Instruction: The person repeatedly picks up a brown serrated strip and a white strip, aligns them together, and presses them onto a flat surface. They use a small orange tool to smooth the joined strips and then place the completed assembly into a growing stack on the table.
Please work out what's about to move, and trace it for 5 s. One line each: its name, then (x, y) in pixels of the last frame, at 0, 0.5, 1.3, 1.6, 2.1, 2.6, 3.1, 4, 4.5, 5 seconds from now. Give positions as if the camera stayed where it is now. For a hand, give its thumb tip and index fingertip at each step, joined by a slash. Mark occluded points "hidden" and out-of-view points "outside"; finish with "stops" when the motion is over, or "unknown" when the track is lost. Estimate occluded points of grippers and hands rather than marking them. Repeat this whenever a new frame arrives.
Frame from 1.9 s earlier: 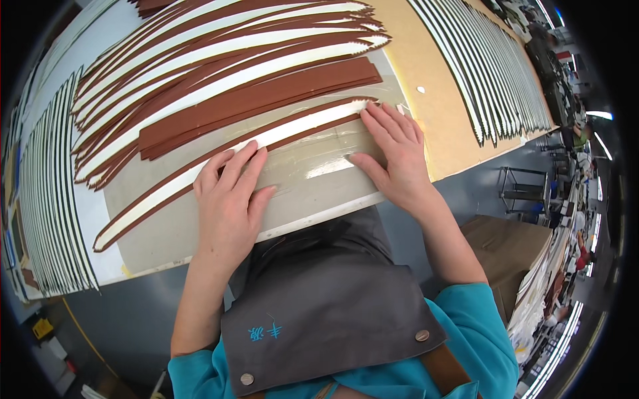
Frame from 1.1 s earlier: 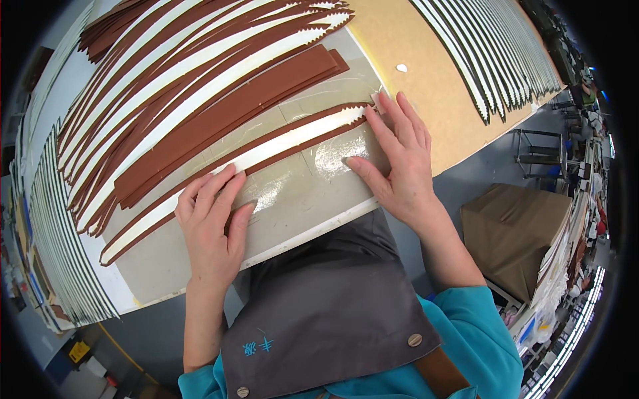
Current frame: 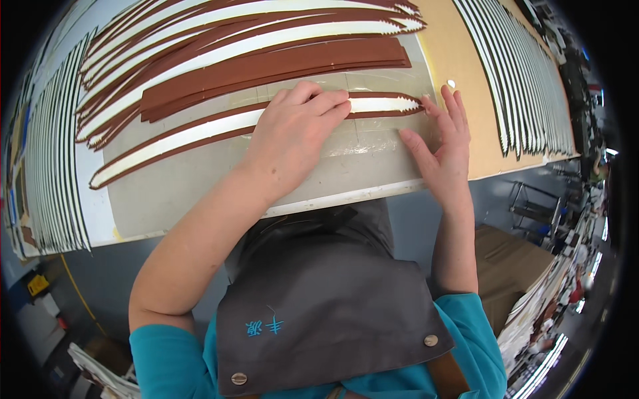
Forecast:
brown serrated strip with white lining: (262, 117) (254, 113) (235, 118) (227, 119) (222, 122) (223, 122) (219, 126) (213, 128) stops
left hand: (315, 126)/(345, 106) (325, 115)/(349, 104) (349, 119)/(345, 79) (315, 125)/(317, 95) (304, 123)/(312, 96) (299, 115)/(303, 94) (293, 121)/(301, 99) (277, 136)/(291, 113) (276, 149)/(291, 116) (278, 139)/(287, 114)
right hand: (403, 132)/(421, 102) (394, 104)/(401, 82) (370, 116)/(355, 98) (377, 119)/(356, 97) (376, 126)/(355, 96) (374, 135)/(349, 108) (337, 147)/(339, 101) (336, 146)/(335, 104) (333, 150)/(324, 104) (353, 133)/(344, 100)

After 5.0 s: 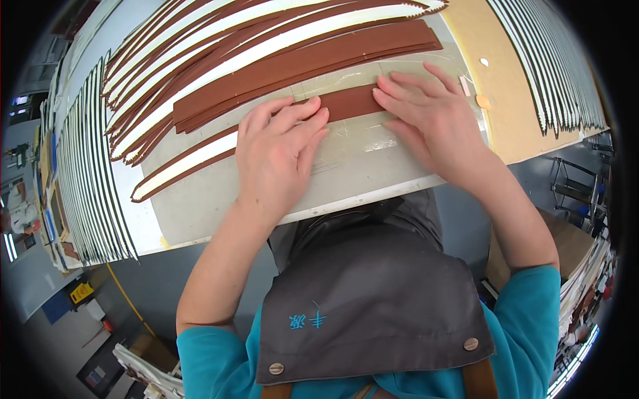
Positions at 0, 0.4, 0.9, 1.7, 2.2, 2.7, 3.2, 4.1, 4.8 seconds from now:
brown serrated strip with white lining: (250, 133) (257, 134) (263, 141) (269, 130) (255, 136) (248, 134) (255, 131) (256, 131) (241, 133)
small orange chalk-like tool: (483, 102) (483, 102) (483, 102) (483, 102) (483, 102) (483, 102) (483, 102) (479, 96) (331, 86)
left hand: (318, 136)/(325, 110) (325, 115)/(327, 93) (317, 134)/(330, 111) (312, 133)/(326, 111) (301, 135)/(301, 113) (306, 133)/(308, 112) (299, 135)/(305, 112) (301, 138)/(301, 108) (294, 138)/(294, 111)
right hand: (393, 124)/(380, 91) (383, 101)/(381, 87) (393, 131)/(389, 102) (391, 136)/(384, 104) (394, 132)/(387, 103) (399, 132)/(390, 102) (393, 131)/(387, 102) (480, 102)/(489, 95) (327, 89)/(334, 82)

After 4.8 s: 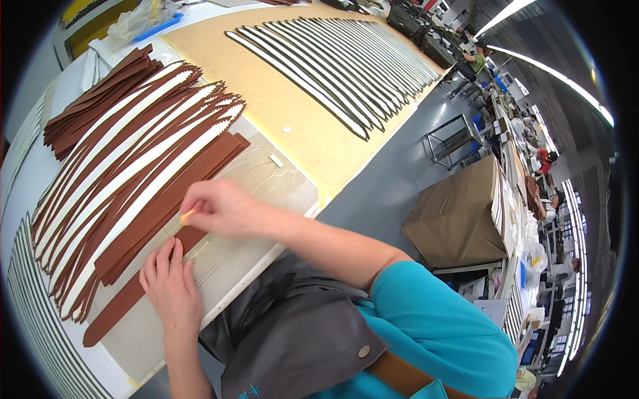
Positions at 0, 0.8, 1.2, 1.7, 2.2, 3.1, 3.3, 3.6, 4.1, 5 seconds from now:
brown serrated strip with white lining: (148, 274) (142, 280) (142, 280) (142, 280) (142, 280) (142, 280) (142, 280) (142, 280) (152, 275) (134, 245)
small orange chalk-like tool: (187, 216) (183, 222) (187, 222) (189, 221) (201, 233) (203, 240) (204, 240) (270, 161) (307, 147) (307, 147)
left hand: (184, 265)/(176, 244) (191, 258)/(185, 240) (192, 257)/(186, 239) (192, 256)/(186, 238) (188, 259)/(183, 240) (188, 259)/(184, 240) (188, 258)/(185, 239) (186, 256)/(184, 239) (182, 259)/(180, 245) (88, 307)/(53, 193)
right hand: (187, 219)/(190, 211) (184, 215)/(187, 212) (188, 215)/(190, 213) (188, 213)/(191, 211) (201, 226)/(202, 222) (202, 235)/(204, 232) (203, 234)/(204, 230) (269, 159)/(270, 155) (242, 199)/(239, 180) (222, 276)/(168, 212)

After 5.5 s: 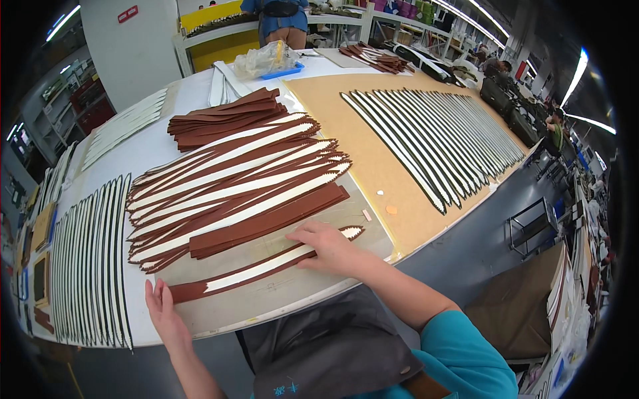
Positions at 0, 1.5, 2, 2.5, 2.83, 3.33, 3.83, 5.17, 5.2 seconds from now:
brown serrated strip with white lining: (262, 269) (276, 250) (270, 253) (272, 255) (267, 254) (264, 254) (259, 256) (247, 261) (246, 261)
left hand: (158, 289)/(146, 276) (294, 274)/(289, 250) (298, 252)/(299, 240) (305, 252)/(314, 238) (306, 251)/(315, 237) (308, 248)/(319, 236) (317, 244)/(324, 235) (300, 249)/(299, 232) (300, 248)/(299, 231)
right hand: (300, 263)/(290, 237) (354, 245)/(358, 221) (357, 241)/(360, 220) unknown

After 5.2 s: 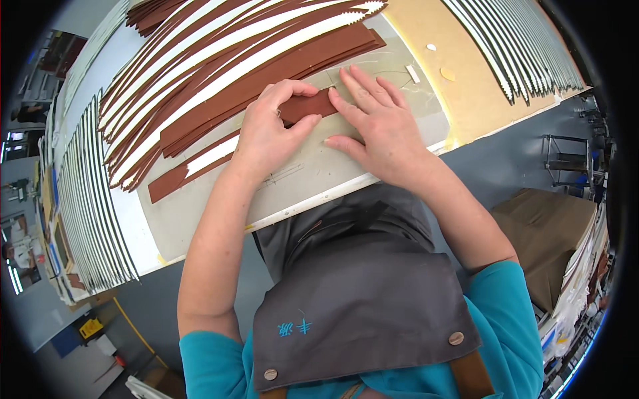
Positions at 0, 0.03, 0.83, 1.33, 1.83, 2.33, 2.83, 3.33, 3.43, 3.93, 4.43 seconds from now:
left hand: (314, 117)/(312, 93) (314, 117)/(311, 92) (285, 118)/(286, 109) (291, 139)/(303, 111) (291, 155)/(290, 125) (293, 123)/(283, 102) (287, 139)/(295, 123) (283, 140)/(294, 123) (283, 140)/(295, 123) (285, 138)/(297, 121) (272, 146)/(282, 128)
right hand: (334, 139)/(336, 93) (332, 140)/(335, 93) (336, 136)/(339, 94) (330, 143)/(313, 104) (351, 139)/(333, 100) (346, 101)/(332, 76) (355, 129)/(344, 104) (349, 130)/(341, 104) (351, 130)/(341, 104) stops

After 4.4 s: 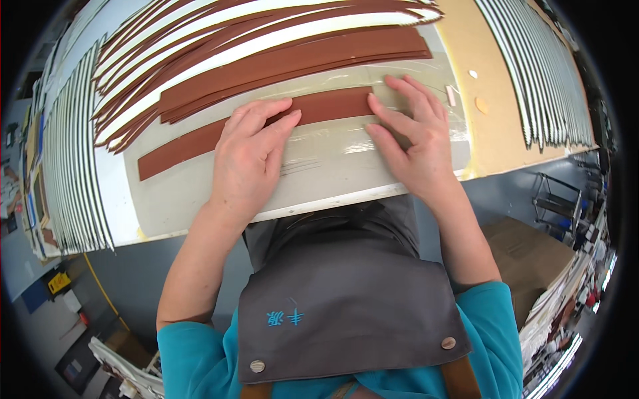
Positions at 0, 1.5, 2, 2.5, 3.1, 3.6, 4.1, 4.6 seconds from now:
brown serrated strip with white lining: (253, 122) (250, 115) (250, 115) (250, 115) (250, 115) (250, 115) (250, 115) (271, 124)
small orange chalk-like tool: (481, 105) (407, 80) (298, 96) (304, 94) (307, 122) (311, 120) (463, 116) (457, 117)
left hand: (286, 132)/(301, 115) (291, 137)/(299, 111) (290, 138)/(298, 115) (292, 136)/(300, 115) (290, 131)/(294, 111) (288, 134)/(296, 111) (265, 132)/(268, 111) (195, 164)/(174, 153)
right hand: (375, 129)/(371, 105) (414, 73)/(417, 70) (312, 83)/(319, 82) (314, 83)/(321, 82) (316, 111)/(322, 109) (321, 113)/(326, 113) (464, 104)/(466, 96) (361, 112)/(369, 93)

